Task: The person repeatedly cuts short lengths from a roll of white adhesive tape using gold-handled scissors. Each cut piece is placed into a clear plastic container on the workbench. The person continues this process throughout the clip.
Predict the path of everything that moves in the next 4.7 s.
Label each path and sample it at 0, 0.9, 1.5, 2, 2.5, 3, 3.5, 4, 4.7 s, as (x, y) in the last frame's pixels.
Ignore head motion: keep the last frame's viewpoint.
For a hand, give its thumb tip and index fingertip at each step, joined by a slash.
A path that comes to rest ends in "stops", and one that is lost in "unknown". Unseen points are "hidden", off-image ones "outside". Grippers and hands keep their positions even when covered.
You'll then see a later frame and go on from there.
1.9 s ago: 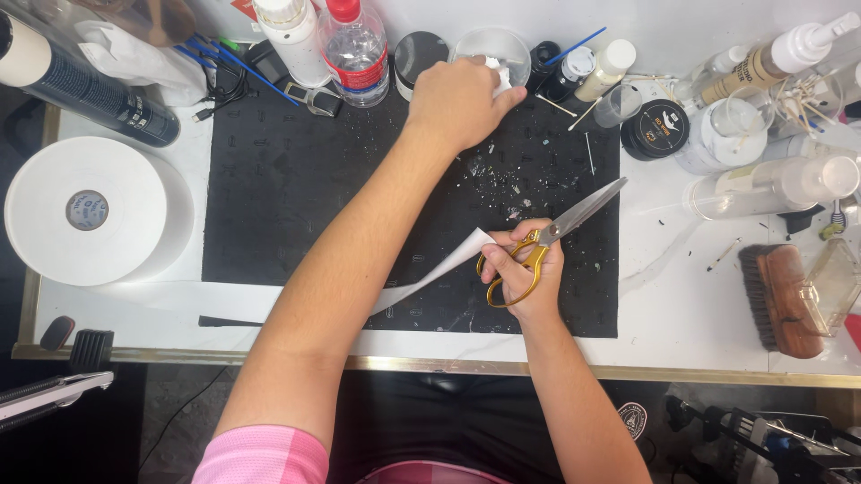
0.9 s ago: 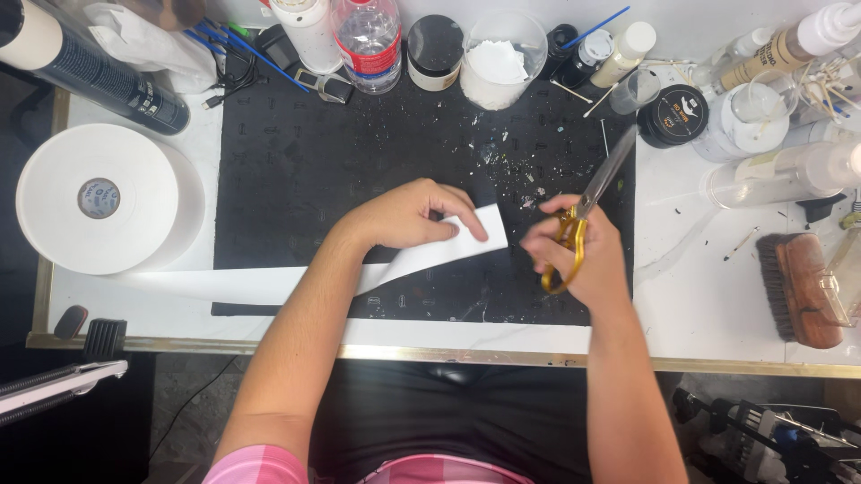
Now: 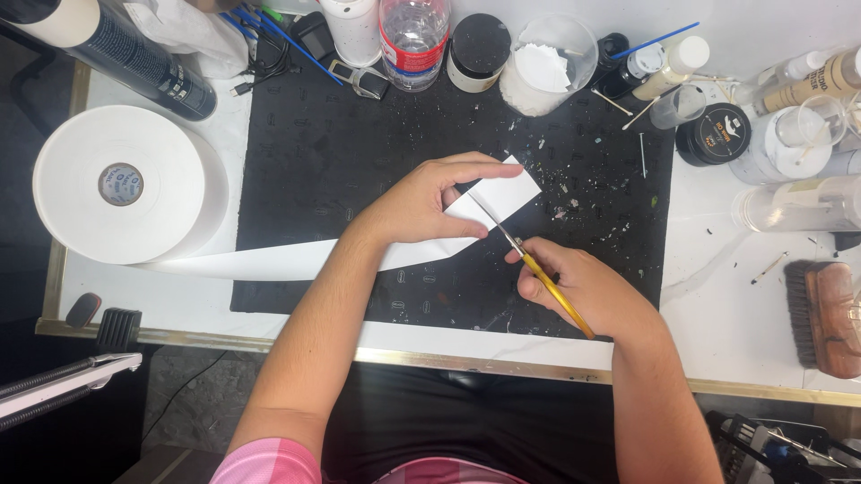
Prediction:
gold-handled scissors: (525, 255) (544, 257) (561, 224) (567, 225) (568, 227) (566, 228) (568, 228) (572, 227) (577, 228)
unrolled strip of white tape: (417, 251) (420, 249) (436, 243) (470, 228) (360, 251) (481, 236) (481, 235) (484, 236) (473, 234)
cut piece of white tape: hidden (519, 167) (547, 90) (563, 65) hidden hidden hidden hidden hidden
left hand: (480, 238)/(518, 175) (480, 237)/(517, 161) (535, 145)/(544, 72) (573, 95)/(565, 65) (560, 64)/(563, 52) (540, 81)/(548, 65) (560, 71)/(555, 59) (547, 64)/(554, 51) (527, 186)/(505, 163)
right hand: (509, 285)/(513, 264) (519, 274)/(526, 267) (500, 228)/(534, 217) (504, 225)/(535, 216) (504, 227)/(538, 219) (502, 230)/(533, 220) (505, 228)/(534, 219) (508, 228)/(538, 217) (512, 226)/(543, 215)

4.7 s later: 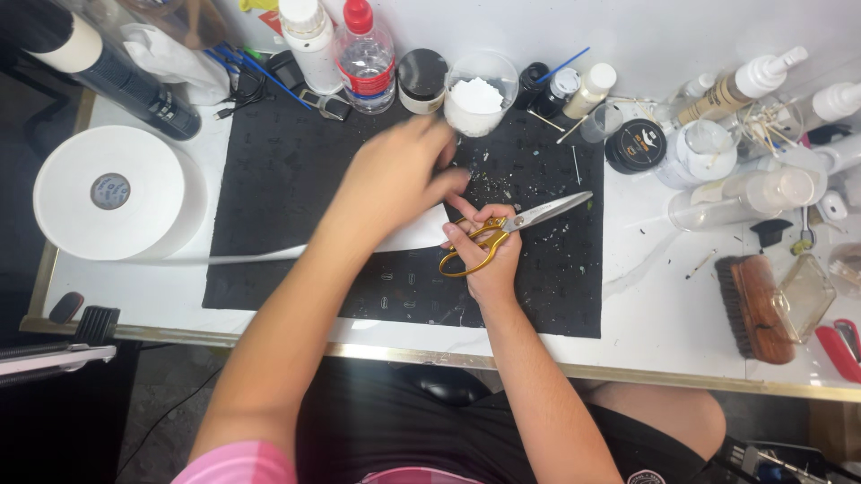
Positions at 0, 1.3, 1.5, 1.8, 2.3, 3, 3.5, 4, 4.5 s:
gold-handled scissors: (507, 225) (574, 218) (579, 217) (577, 219) (569, 222) (567, 217) stops
roll of white tape: (110, 191) (74, 201) (29, 206) (38, 199) (45, 184) (39, 193) (50, 190) (38, 187) (39, 178)
unrolled strip of white tape: (414, 234) (388, 233) (400, 281) (384, 326) (380, 377) (402, 384) (416, 399) (414, 412) (380, 364)
left hand: (453, 185)/(431, 164) (176, 229)/(75, 173) (143, 173)/(8, 156) (148, 190)/(16, 147) (156, 173)/outside (151, 177)/outside (157, 190)/(2, 134) (152, 189)/(25, 136) (138, 154)/outside
right hand: (449, 225)/(476, 214) (520, 220)/(549, 208) (532, 218)/(559, 207) (527, 219)/(553, 215) (519, 228)/(545, 218) stops

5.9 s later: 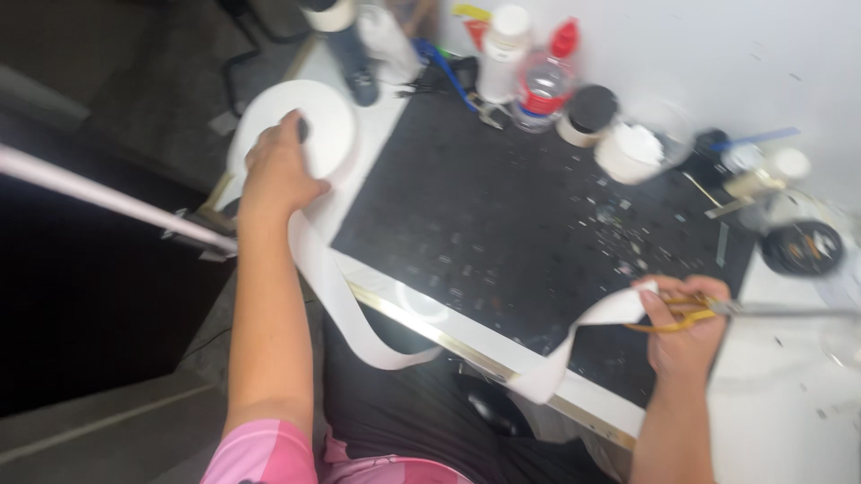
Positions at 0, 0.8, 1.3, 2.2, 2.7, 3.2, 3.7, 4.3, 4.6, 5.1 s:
roll of white tape: (296, 132) (283, 139) (275, 133) (284, 130) (283, 132) (288, 142) (290, 138) (285, 140) (285, 129) (293, 147)
unrolled strip of white tape: (541, 379) (527, 359) (547, 370) (550, 356) (556, 353) (557, 359) (553, 359) (552, 354) (552, 348) (554, 347)
left hand: (330, 184)/(297, 111) (348, 149)/(287, 109) (337, 155)/(281, 107) (342, 157)/(283, 102) (348, 130)/(278, 98) (360, 146)/(284, 91) (351, 174)/(296, 103) (360, 154)/(283, 96) (349, 143)/(292, 105) (365, 131)/(291, 99)

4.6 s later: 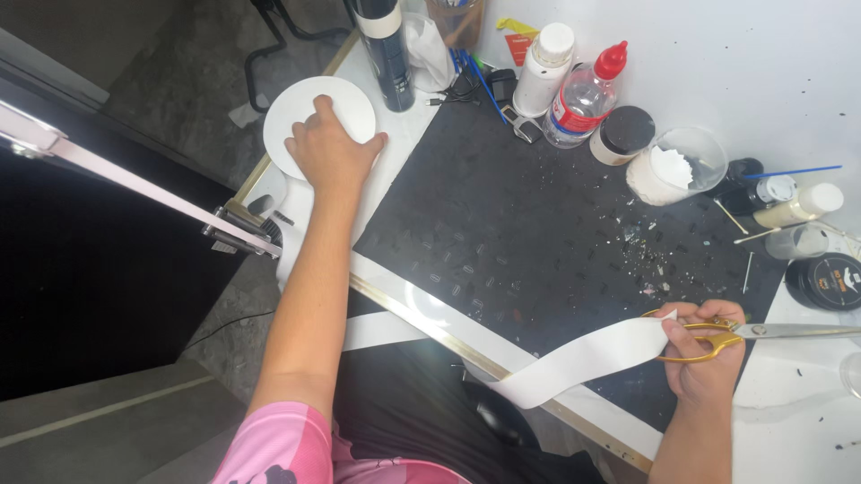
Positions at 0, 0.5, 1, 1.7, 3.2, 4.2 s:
gold-handled scissors: (739, 332) (737, 334) (739, 327) (757, 349) (696, 328) (710, 314)
roll of white tape: (319, 128) (325, 146) (329, 133) (367, 150) stops
unrolled strip of white tape: (568, 366) (570, 365) (575, 362) (574, 371) (584, 339) (580, 344)
left hand: (380, 146)/(327, 104) (396, 135)/(327, 99) (390, 171)/(346, 115) (636, 364)/(662, 343) (635, 309)/(690, 251) (644, 299)/(696, 231)
right hand: (671, 326)/(700, 320) (670, 325)/(702, 319) (670, 324)/(703, 315) (692, 330)/(722, 321) (676, 360)/(681, 332) (649, 306)/(678, 307)

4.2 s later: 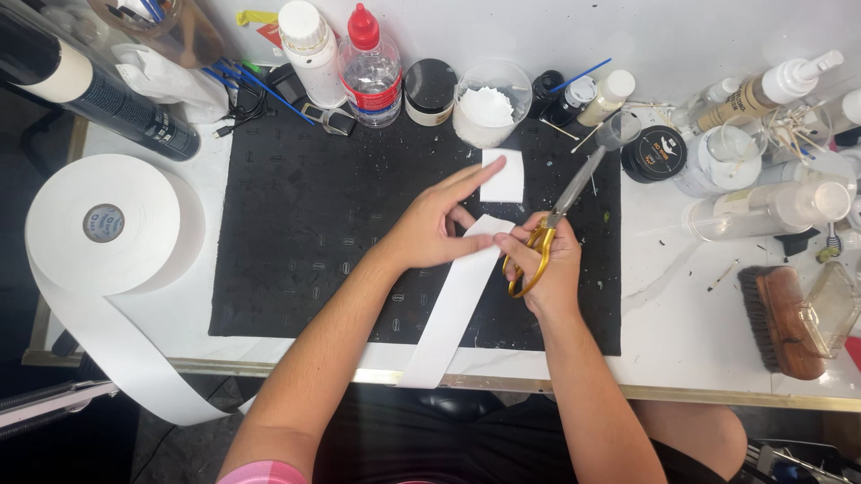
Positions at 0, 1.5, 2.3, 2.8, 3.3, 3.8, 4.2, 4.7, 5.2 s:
gold-handled scissors: (552, 223) (567, 255) (529, 256) (554, 239) (554, 234) (559, 236) (562, 226) (560, 286) (527, 272)
unrolled strip of white tape: (452, 309) (442, 312) (442, 313) (442, 314) (451, 315) (460, 312) (442, 319) (436, 313) (435, 317)
cut piece of white tape: hidden hidden hidden (480, 203) (473, 131) (476, 132) hidden hidden hidden
left hand: (486, 241)/(499, 158) (472, 264)/(493, 206) (477, 274)/(503, 207) (475, 273)/(495, 198) (490, 147)/(487, 126) (499, 138)/(478, 110) (476, 279)/(496, 254) (467, 270)/(491, 220) (468, 272)/(492, 214)
right hand: (501, 239)/(525, 228) (550, 286)/(547, 261) (520, 294)/(523, 266) (529, 269)/(534, 250) (502, 249)/(527, 236) (506, 250)/(534, 238) (520, 241)/(534, 227) (541, 322)/(552, 293) (511, 309)/(519, 282)

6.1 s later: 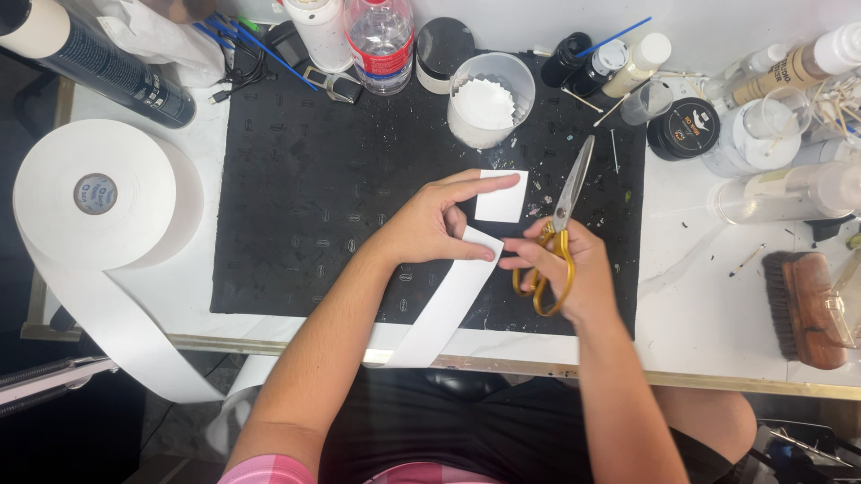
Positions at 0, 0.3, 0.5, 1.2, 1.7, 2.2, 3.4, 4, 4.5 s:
gold-handled scissors: (558, 226) (561, 221) (557, 225) (570, 223) (574, 225) (566, 276) (558, 246) (555, 224) (558, 227)
unrolled strip of white tape: (447, 304) (450, 301) (459, 302) (443, 298) (432, 297) (441, 291) (439, 295) (458, 304) (480, 317)
cut piece of white tape: (502, 196) (501, 166) (496, 100) hidden hidden hidden hidden hidden hidden
cut piece of white tape: hidden hidden hidden hidden hidden hidden (493, 183) (494, 101) (482, 99)
left hand: (486, 260)/(514, 180) (494, 226)/(511, 155) (509, 95)/(506, 82) (488, 236)/(477, 224) (478, 242)/(494, 216) (473, 250)/(498, 194) (472, 250)/(496, 180) (503, 124)/(497, 91) (495, 136)/(483, 110)
right hand: (519, 245)/(528, 235) (509, 236)/(530, 221) (502, 240)/(526, 226) (515, 232)/(540, 222) (559, 250)/(546, 211) (563, 316)/(553, 279) (553, 258)/(543, 256) (501, 238)/(527, 224) (502, 236)/(528, 223)

